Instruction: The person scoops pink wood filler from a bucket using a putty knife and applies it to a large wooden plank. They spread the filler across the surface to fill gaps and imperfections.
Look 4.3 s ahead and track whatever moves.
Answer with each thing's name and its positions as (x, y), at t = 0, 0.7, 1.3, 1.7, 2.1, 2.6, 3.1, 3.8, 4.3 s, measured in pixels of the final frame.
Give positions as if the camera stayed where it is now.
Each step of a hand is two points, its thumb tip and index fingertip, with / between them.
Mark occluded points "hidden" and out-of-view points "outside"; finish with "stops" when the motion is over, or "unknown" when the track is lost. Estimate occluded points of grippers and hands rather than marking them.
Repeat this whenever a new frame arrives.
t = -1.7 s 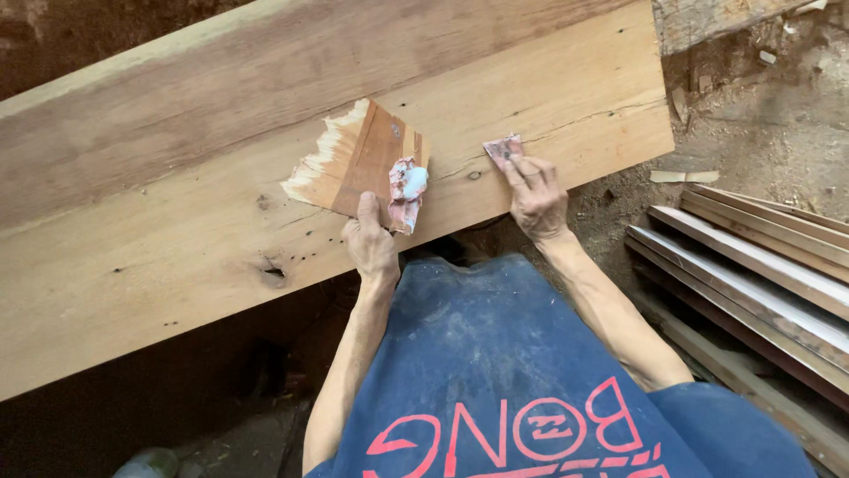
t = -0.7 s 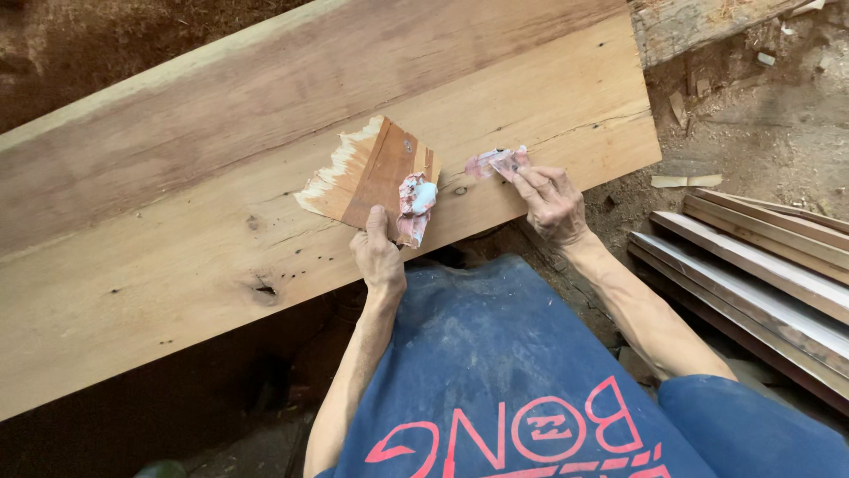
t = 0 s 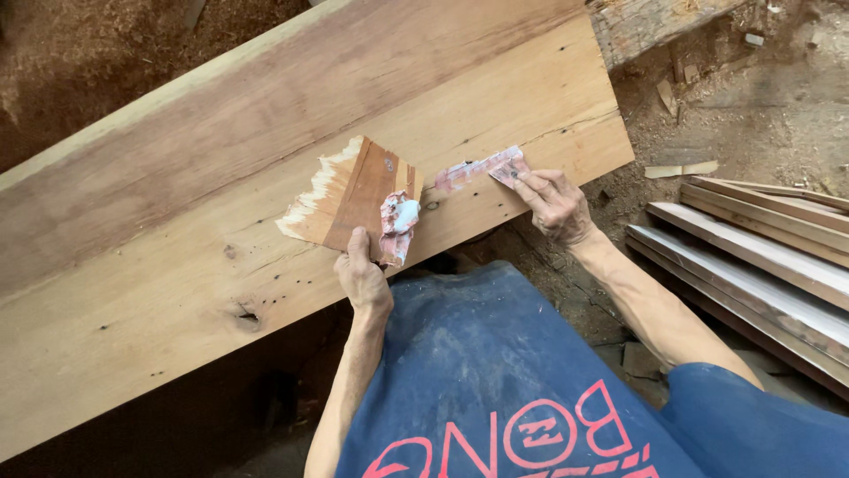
broken wood scrap palette with filler: (358, 202) (362, 203) (372, 199) (375, 197) (388, 191) (403, 182) (373, 160) (380, 166) (348, 182)
small flat putty scraper: (509, 171) (554, 135) (485, 161) (560, 131) (538, 151) (478, 206) (459, 221) (421, 228) (493, 156)
left hand: (355, 229)/(375, 230) (358, 231)/(378, 233) (369, 227)/(387, 229) (372, 226)/(388, 227) (379, 221)/(396, 225) (396, 213)/(411, 215) (388, 203)/(414, 209) (379, 208)/(415, 222) (349, 215)/(382, 220)
right hand: (534, 184)/(519, 172) (556, 151)/(557, 142) (487, 177)/(487, 165) (565, 155)/(556, 139) (561, 171)/(541, 159) (499, 232)/(497, 223) (476, 243)/(476, 235) (451, 245)/(439, 236) (507, 182)/(492, 167)

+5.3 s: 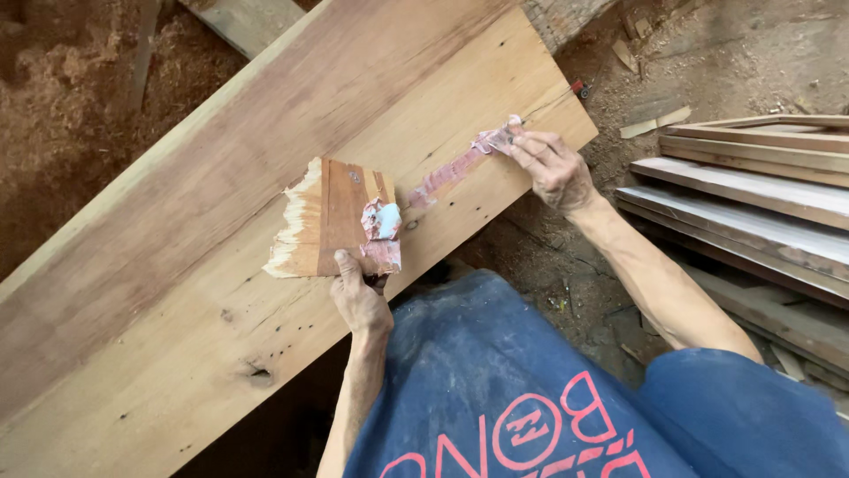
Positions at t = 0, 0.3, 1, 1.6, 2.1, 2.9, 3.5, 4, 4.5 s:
broken wood scrap palette with filler: (337, 223) (339, 225) (347, 219) (339, 222) (334, 225) (325, 251) (314, 257) stops
small flat putty scraper: (505, 138) (518, 141) (528, 130) (517, 105) (460, 179) (464, 158) (438, 205) (462, 150) (430, 207)
left hand: (337, 253)/(367, 249) (337, 256)/(365, 250) (343, 256)/(364, 245) (335, 260)/(358, 248) (327, 259)/(348, 243) (321, 284)/(348, 267) (317, 287)/(347, 270) (315, 295)/(345, 274) (313, 292)/(340, 271)
right hand: (519, 158)/(505, 149) (538, 165)/(523, 153) (549, 158)/(537, 147) (519, 126)/(520, 113) (466, 197)/(462, 183) (469, 173)/(468, 160) (462, 220)/(441, 212) (467, 163)/(469, 153) (449, 218)/(433, 205)

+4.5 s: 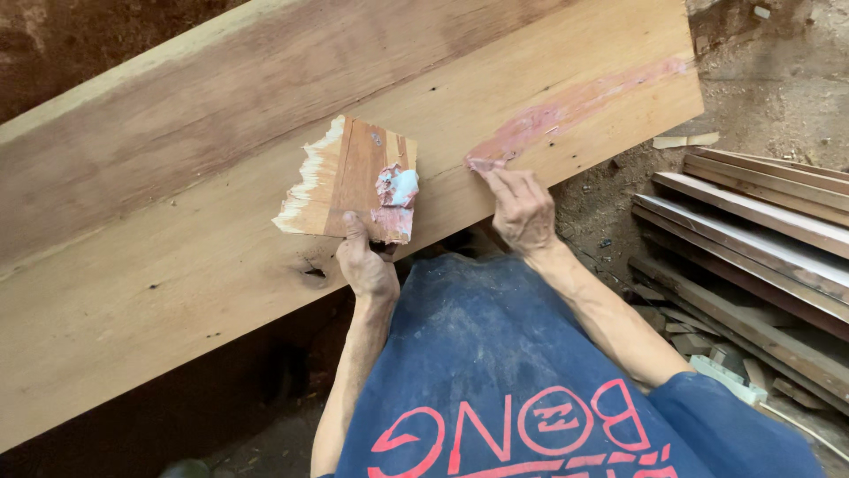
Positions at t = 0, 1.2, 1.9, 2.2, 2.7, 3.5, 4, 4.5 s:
broken wood scrap palette with filler: (352, 182) (375, 177) (384, 177) (385, 179) (384, 174) (385, 166) (418, 153) (486, 142)
small flat putty scraper: (484, 167) (536, 184) (546, 182) (552, 202) (525, 179) (566, 94) (526, 141) (541, 165)
left hand: (344, 216)/(373, 204) (366, 210)/(391, 203) (372, 208)/(391, 203) (373, 207)/(392, 202) (373, 204)/(393, 196) (379, 199)/(397, 187) (415, 180)/(430, 179) (470, 157)/(481, 159)
right hand: (499, 184)/(488, 166) (549, 200)/(543, 185) (542, 203)/(539, 187) (557, 212)/(560, 202) (539, 187)/(537, 177) (565, 106)/(565, 101) (544, 166)/(544, 147) (550, 197)/(555, 183)

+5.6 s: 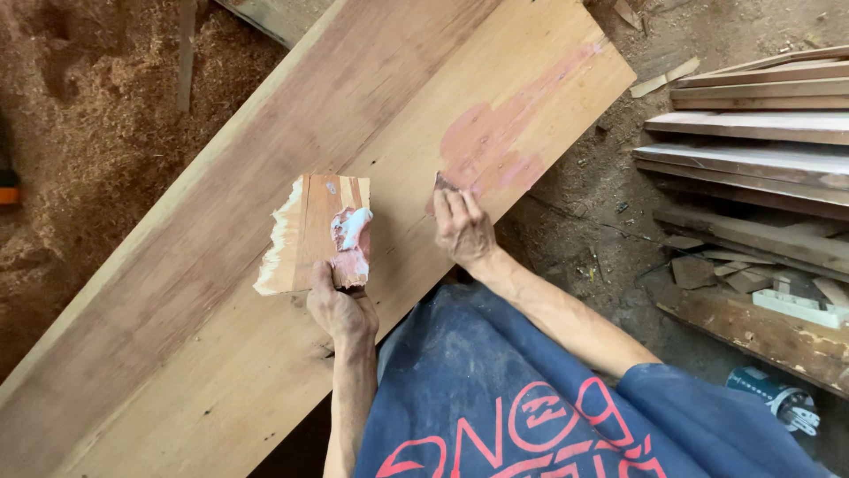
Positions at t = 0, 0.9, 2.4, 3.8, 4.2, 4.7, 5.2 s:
broken wood scrap palette with filler: (317, 235) (318, 238) (322, 282) (297, 310) (293, 312) (292, 319) (306, 305)
small flat putty scraper: (442, 183) (530, 95) (362, 310) (436, 243) (401, 259) (403, 259) (501, 160)
left hand: (315, 265)/(328, 255) (323, 268)/(335, 255) (333, 306)/(359, 298) (308, 334)/(324, 320) (305, 337)/(323, 325) (304, 343)/(321, 329) (315, 331)/(328, 315)
right hand: (447, 202)/(443, 187) (522, 108)/(521, 103) (393, 313)/(369, 316) (465, 248)/(437, 245) (436, 270)/(411, 267) (432, 270)/(404, 269) (501, 176)/(502, 164)

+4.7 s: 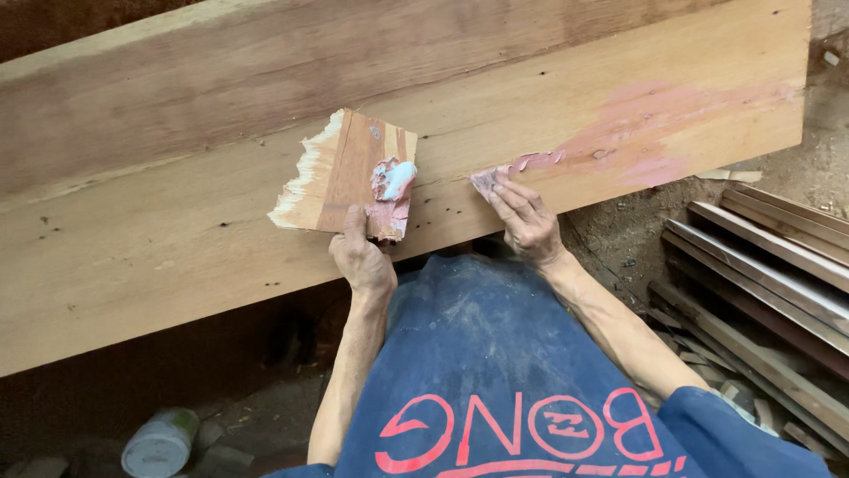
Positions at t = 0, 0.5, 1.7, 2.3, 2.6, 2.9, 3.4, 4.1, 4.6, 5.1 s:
broken wood scrap palette with filler: (349, 177) (372, 170) (355, 191) (325, 216) (296, 217) (300, 210) (306, 205) (325, 197) (340, 193) (341, 192)
small flat putty scraper: (488, 181) (614, 143) (560, 146) (461, 162) (460, 168) (447, 163) (532, 116) (455, 156) (543, 133) (457, 165)
left hand: (351, 207)/(370, 203) (370, 201)/(384, 194) (356, 224)/(371, 216) (329, 244)/(345, 231) (305, 248)/(317, 232) (308, 238)/(321, 224) (313, 236)/(326, 221) (325, 227)/(338, 213) (342, 225)/(357, 215) (343, 223)/(359, 215)
right hand: (507, 206)/(487, 190) (604, 157)/(610, 147) (557, 170)/(561, 157) (477, 180)/(465, 158) (480, 183)/(457, 167) (469, 179)/(444, 162) (532, 136)/(529, 117) (466, 173)/(461, 152) (539, 161)/(544, 144) (458, 187)/(462, 164)

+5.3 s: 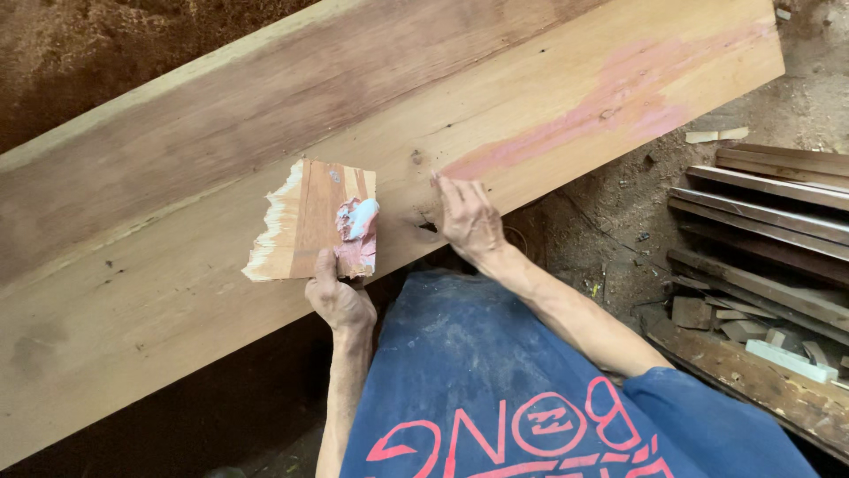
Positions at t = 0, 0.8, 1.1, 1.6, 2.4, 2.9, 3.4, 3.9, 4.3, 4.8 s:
broken wood scrap palette with filler: (317, 222) (316, 220) (324, 222) (317, 223) (306, 226) (300, 226) (315, 212) (329, 210) (350, 204) (422, 182)
small flat putty scraper: (436, 178) (440, 156) (395, 205) (371, 237) (461, 157) (423, 183) (434, 194) (469, 141) (468, 175) (581, 124)
left hand: (322, 253)/(336, 243) (326, 247)/(340, 238) (323, 249)/(338, 240) (329, 250)/(352, 243) (310, 255)/(324, 240) (307, 252)/(320, 237) (319, 240)/(332, 227) (331, 235)/(345, 225) (350, 234)/(367, 229) (425, 213)/(433, 202)
right hand: (450, 196)/(442, 176) (445, 169)/(445, 154) (422, 218)/(413, 204) (400, 258)/(388, 244) (469, 178)/(468, 165) (448, 202)/(430, 189) (459, 207)/(437, 192) (470, 161)/(473, 143) (489, 188)/(478, 173) (579, 150)/(579, 133)

